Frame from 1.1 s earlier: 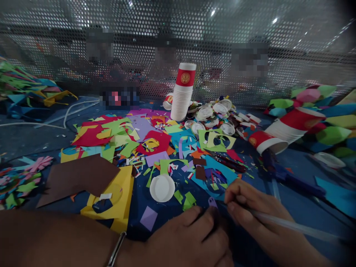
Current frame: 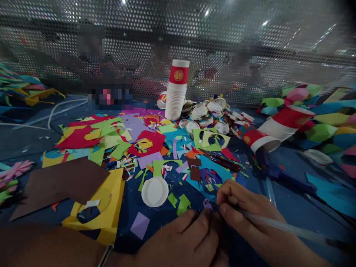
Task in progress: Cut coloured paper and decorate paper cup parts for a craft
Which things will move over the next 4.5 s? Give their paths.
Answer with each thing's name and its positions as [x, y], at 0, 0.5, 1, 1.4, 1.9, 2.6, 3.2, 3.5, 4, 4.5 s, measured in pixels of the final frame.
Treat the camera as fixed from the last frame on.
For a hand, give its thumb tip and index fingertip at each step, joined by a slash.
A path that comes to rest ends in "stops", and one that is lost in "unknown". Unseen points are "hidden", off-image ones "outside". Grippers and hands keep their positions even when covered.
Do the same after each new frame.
left hand: [220, 252]/[224, 234] [219, 249]/[223, 234] [218, 250]/[221, 231] [218, 255]/[221, 234] [219, 251]/[222, 234] [216, 249]/[221, 234] [216, 252]/[221, 237] [217, 252]/[222, 236] [217, 249]/[221, 234] [220, 255]/[222, 241]

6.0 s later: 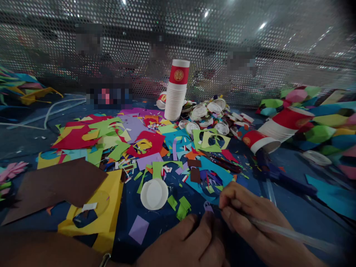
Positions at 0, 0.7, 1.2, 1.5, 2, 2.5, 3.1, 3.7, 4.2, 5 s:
clear ballpoint pen: [287, 232] [288, 236] [288, 235] [288, 235] [290, 232] [283, 216] [275, 222] [257, 228] [258, 241] [229, 233]
left hand: [224, 260]/[224, 246] [222, 263]/[224, 250] [229, 265]/[226, 248] [225, 265]/[225, 251] [224, 262]/[225, 245] outside/[226, 252] outside/[227, 249] [162, 177]/[164, 175] [151, 170]/[140, 172] [153, 185]/[143, 190]
right hand: [223, 202]/[223, 214] [224, 208]/[225, 221] [223, 205]/[222, 218] [225, 208]/[225, 221] [224, 204]/[225, 216] [226, 190]/[226, 197] [227, 191]/[226, 192] [226, 203]/[217, 198] [233, 211]/[214, 201] [233, 198]/[220, 194]

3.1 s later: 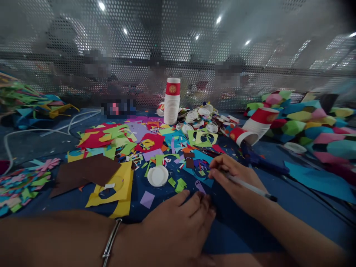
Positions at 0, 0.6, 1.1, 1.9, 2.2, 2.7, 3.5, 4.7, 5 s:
clear ballpoint pen: [246, 185] [235, 192] [236, 202] [217, 202] stops
white paper cup base: [158, 176] [158, 176] [158, 176] [162, 179] [170, 188] stops
left hand: [220, 265]/[214, 209] [163, 156]/[164, 157] [155, 156]/[147, 159] [157, 167]/[150, 172] [168, 169]/[160, 173] [154, 157]/[150, 151] [150, 147]/[149, 143] [183, 161]/[178, 159] [177, 154]/[174, 156]
right hand: [213, 168]/[212, 170] [212, 176]/[206, 175] [217, 182]/[204, 178] [215, 170]/[207, 171] [200, 153]/[206, 159] [204, 151]/[212, 158] [203, 157]/[208, 162] stops

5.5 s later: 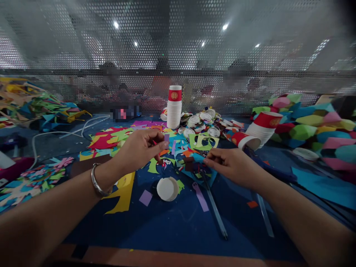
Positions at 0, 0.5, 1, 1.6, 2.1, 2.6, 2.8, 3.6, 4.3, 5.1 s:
small dark craft snips: [213, 157] [213, 157] [212, 156] [211, 153] [209, 151] [196, 157] [193, 159] [195, 159] [196, 157] [193, 159]
plain lilac paper strip: [166, 138] [157, 132] [171, 148] [173, 152] [173, 152] [183, 159] [185, 160] [185, 163] [186, 162] [188, 164]
left hand: [169, 144]/[165, 147] [162, 137]/[160, 139] [176, 152]/[170, 153] [177, 155]/[172, 156] [178, 154]/[174, 156] [187, 161]/[185, 163] [189, 163]/[186, 165] [192, 167]/[185, 168] [189, 165]/[180, 161] [193, 168]/[184, 161]
right hand: [205, 160]/[211, 165] [222, 142]/[223, 143] [213, 158]/[213, 159] [213, 154]/[217, 156] [207, 151]/[211, 151] [195, 158]/[195, 163] [193, 160]/[193, 165] [194, 159]/[195, 167] [193, 161]/[194, 162] [190, 161]/[191, 164]

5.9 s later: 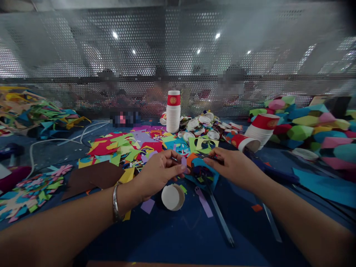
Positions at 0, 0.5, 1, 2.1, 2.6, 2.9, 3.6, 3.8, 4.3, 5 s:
small dark craft snips: [207, 156] [211, 160] [211, 161] [215, 160] [204, 167] [204, 166] [207, 163] [206, 163] [207, 162] [211, 164]
plain lilac paper strip: [184, 164] [203, 214] [198, 213] stops
small brown paper piece: hidden hidden hidden hidden hidden hidden hidden hidden [186, 155] [165, 144]
left hand: [190, 166]/[184, 161] [199, 215]/[212, 225] [177, 174]/[180, 173] [150, 151]/[154, 150] [169, 166]/[173, 167] [185, 171]/[194, 171] [187, 164]/[188, 152] [187, 163]/[190, 151] [185, 159]/[189, 149] [167, 151]/[170, 144]
right hand: [206, 158]/[212, 161] [207, 163]/[213, 162] [208, 163]/[215, 163] [211, 162]/[220, 164] [201, 169]/[203, 169] [205, 168]/[203, 168] [206, 164]/[207, 167] [206, 164]/[208, 167] [207, 163]/[209, 167] [206, 164]/[210, 170]

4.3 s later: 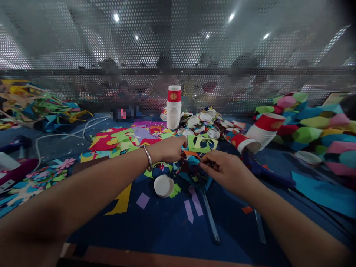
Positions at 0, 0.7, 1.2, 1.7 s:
small dark craft snips: [204, 162] [208, 164] [209, 164] [212, 165]
small brown paper piece: [183, 154] [162, 144] [158, 138] [138, 120]
left hand: [181, 158]/[186, 148] [163, 151]/[167, 144] [159, 143]/[162, 134] [142, 124]/[138, 114]
right hand: [202, 164]/[204, 168] [201, 165]/[205, 170] [204, 164]/[206, 169] [249, 168]/[249, 169]

